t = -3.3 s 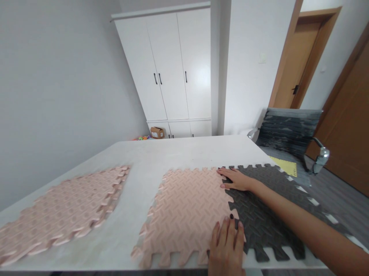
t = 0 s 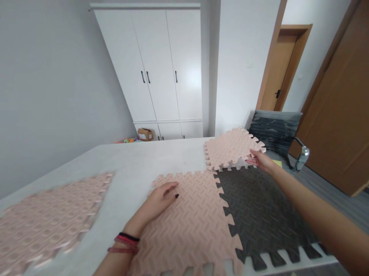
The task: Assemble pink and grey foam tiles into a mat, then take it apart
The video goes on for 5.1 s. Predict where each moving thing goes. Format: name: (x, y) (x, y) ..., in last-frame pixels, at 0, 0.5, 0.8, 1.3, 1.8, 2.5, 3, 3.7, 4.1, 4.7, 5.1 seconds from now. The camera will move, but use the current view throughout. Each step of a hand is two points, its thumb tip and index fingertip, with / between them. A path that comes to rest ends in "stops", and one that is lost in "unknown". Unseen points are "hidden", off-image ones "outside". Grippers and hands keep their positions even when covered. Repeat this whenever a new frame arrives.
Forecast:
pink foam tile: (234, 148) (232, 151) stops
left hand: (176, 193)/(179, 185) (176, 197)/(181, 190) (176, 197)/(181, 190) (176, 201)/(181, 191) (176, 201)/(181, 191) (174, 201)/(181, 191) (174, 200)/(181, 191) (175, 199)/(182, 191) (175, 199)/(181, 191) (175, 200)/(181, 191) (160, 203)/(166, 197)
right hand: (250, 152)/(251, 154) (252, 157)/(253, 162) (253, 160)/(255, 168) (253, 161)/(258, 165) (253, 163)/(265, 160) (243, 160)/(249, 153) (234, 162)/(240, 153) (220, 172)/(220, 170) (224, 179)/(224, 171) (253, 174)/(249, 169) (249, 172)/(248, 169)

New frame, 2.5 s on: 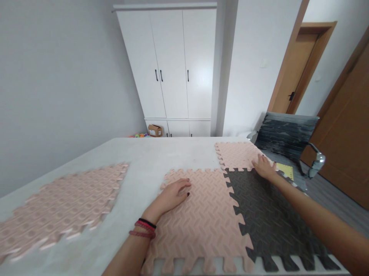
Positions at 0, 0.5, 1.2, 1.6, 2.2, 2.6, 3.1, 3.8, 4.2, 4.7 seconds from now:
pink foam tile: (66, 202) (66, 202) (66, 202) (66, 202) (66, 202) (66, 202) (133, 164) (178, 138) (208, 154) (199, 153)
left hand: (187, 194)/(193, 185) (187, 193)/(193, 186) (188, 192)/(193, 185) (187, 192)/(193, 185) (187, 193)/(193, 186) (175, 194)/(179, 189) unknown
right hand: (254, 161)/(260, 155) (244, 163)/(251, 154) (230, 171)/(230, 169) (234, 177)/(234, 170) (264, 175)/(260, 170) (260, 173)/(258, 171) (261, 170)/(260, 172) (260, 169)/(262, 172) (257, 169)/(261, 171) (257, 171)/(259, 171)

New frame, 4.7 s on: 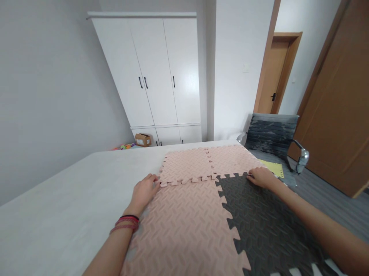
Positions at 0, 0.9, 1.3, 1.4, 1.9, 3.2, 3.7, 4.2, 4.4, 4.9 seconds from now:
left hand: (158, 182)/(158, 181) (160, 190)/(167, 186) (160, 189)/(166, 186) (160, 189)/(166, 186) (159, 190)/(165, 188) (174, 190)/(175, 183) stops
right hand: (248, 176)/(251, 176) (215, 179)/(212, 178) (214, 181)/(212, 179) (215, 181)/(212, 179) (197, 180)/(198, 179) (211, 170)/(208, 165) unknown

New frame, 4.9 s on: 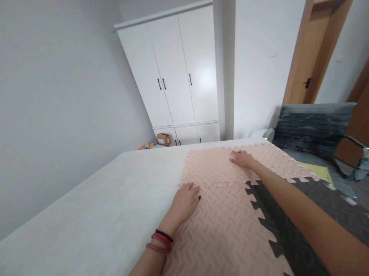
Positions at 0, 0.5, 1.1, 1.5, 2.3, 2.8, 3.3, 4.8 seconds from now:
left hand: (198, 197)/(201, 191) (198, 196)/(201, 189) (198, 193)/(201, 188) (198, 193)/(201, 188) (195, 197)/(199, 190) (196, 198)/(199, 191) (196, 201)/(200, 194) (187, 195)/(192, 190)
right hand: (230, 159)/(232, 152) (227, 155)/(230, 148) (231, 151)/(231, 148) (229, 154)/(231, 148) (235, 191)/(227, 180) (234, 192)/(229, 188) (213, 201)/(211, 194) (277, 172)/(277, 164)

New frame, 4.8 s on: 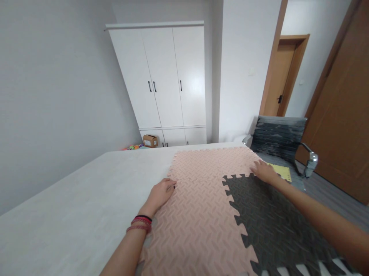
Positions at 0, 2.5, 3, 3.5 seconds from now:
dark grey foam tile: (271, 218) hidden (247, 193) (211, 187)
pink foam tile: (238, 160) hidden (223, 148) (200, 138)

